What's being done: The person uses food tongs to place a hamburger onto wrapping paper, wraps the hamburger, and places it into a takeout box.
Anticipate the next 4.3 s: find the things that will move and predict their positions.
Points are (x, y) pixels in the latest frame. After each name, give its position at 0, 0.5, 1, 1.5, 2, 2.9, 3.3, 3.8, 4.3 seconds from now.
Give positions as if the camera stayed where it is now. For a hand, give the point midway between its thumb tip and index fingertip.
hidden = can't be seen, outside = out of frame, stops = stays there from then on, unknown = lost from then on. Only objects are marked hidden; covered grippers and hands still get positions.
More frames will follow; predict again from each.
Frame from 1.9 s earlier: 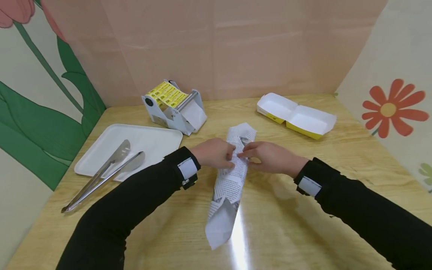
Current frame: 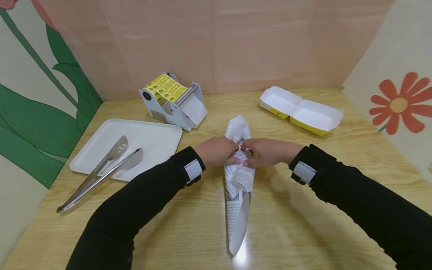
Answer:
hamburger wrapped in newsprint-pattern paper: (239, 170) (239, 171) (240, 172) (240, 170) (244, 165) (245, 160) (245, 163) (244, 163) (245, 166)
right hand: (253, 156) (252, 156) (253, 157) (252, 157) (259, 123) (248, 118) (249, 113) (256, 117) (259, 125)

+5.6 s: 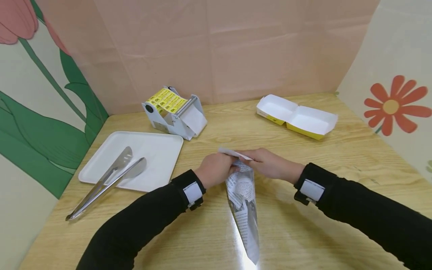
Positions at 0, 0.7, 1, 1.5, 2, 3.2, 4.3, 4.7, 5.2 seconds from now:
hamburger wrapped in newsprint-pattern paper: (242, 178) (240, 176) (239, 178) (238, 180) (237, 182) (238, 183) (236, 181) (237, 183) (237, 188)
left hand: (250, 166) (245, 164) (244, 166) (235, 159) (232, 163) (242, 171) (245, 165) (253, 162) (263, 168)
right hand: (247, 154) (250, 153) (250, 159) (250, 171) (250, 173) (252, 175) (255, 162) (255, 161) (261, 158)

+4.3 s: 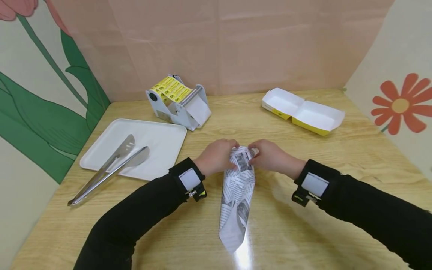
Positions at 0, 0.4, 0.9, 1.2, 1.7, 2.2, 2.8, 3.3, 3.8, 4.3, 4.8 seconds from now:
hamburger wrapped in newsprint-pattern paper: (240, 174) (240, 176) (240, 181) (241, 181) stops
left hand: (249, 158) (258, 155) (267, 162) (268, 164) stops
right hand: (260, 155) (260, 155) (265, 152) (267, 153) (261, 211) (260, 238) (259, 230) (264, 221) (248, 227) (250, 219) (257, 206)

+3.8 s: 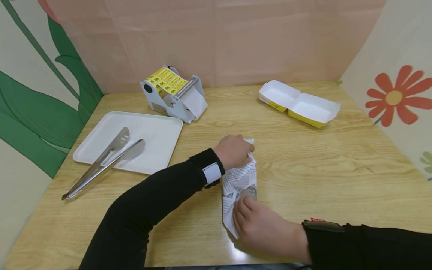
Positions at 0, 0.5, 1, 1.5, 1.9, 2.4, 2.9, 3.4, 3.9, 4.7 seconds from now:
hamburger wrapped in newsprint-pattern paper: (241, 175) (241, 175) (240, 176) (236, 175) (235, 172) (234, 171) (239, 165) stops
left hand: (263, 156) (263, 156) (263, 157) (261, 161) (256, 163) (261, 159) (251, 158) (245, 159) (243, 156) (246, 153)
right hand: (245, 217) (247, 209) (254, 196) (261, 184) (259, 173) (258, 168) (259, 155) (260, 138) (254, 140) (253, 143)

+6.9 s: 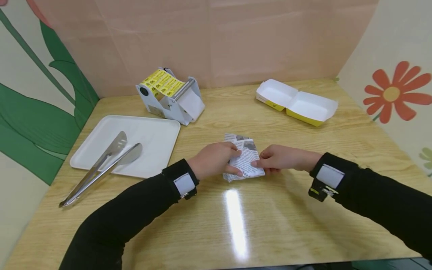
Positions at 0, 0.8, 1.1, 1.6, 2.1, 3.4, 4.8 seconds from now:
hamburger wrapped in newsprint-pattern paper: (245, 157) (245, 158) (245, 158) (236, 156) stops
left hand: (253, 163) (250, 168) (249, 167) (234, 174) (240, 176) (240, 176) (240, 165)
right hand: (271, 167) (272, 172) (261, 164) (257, 169) stops

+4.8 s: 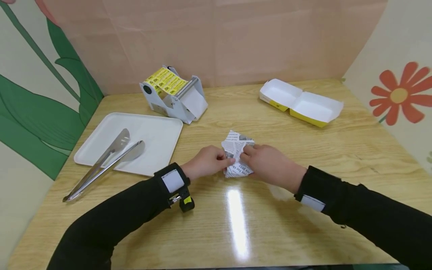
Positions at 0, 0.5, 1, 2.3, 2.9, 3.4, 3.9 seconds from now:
hamburger wrapped in newsprint-pattern paper: (237, 155) (236, 155) (239, 157) (239, 160) (240, 162) (241, 165) (238, 155)
left hand: (241, 165) (239, 161) (253, 159) (250, 162) (249, 166) (248, 169) (246, 152)
right hand: (259, 169) (258, 168) (256, 163) (251, 161) (253, 162) (254, 162) (256, 153)

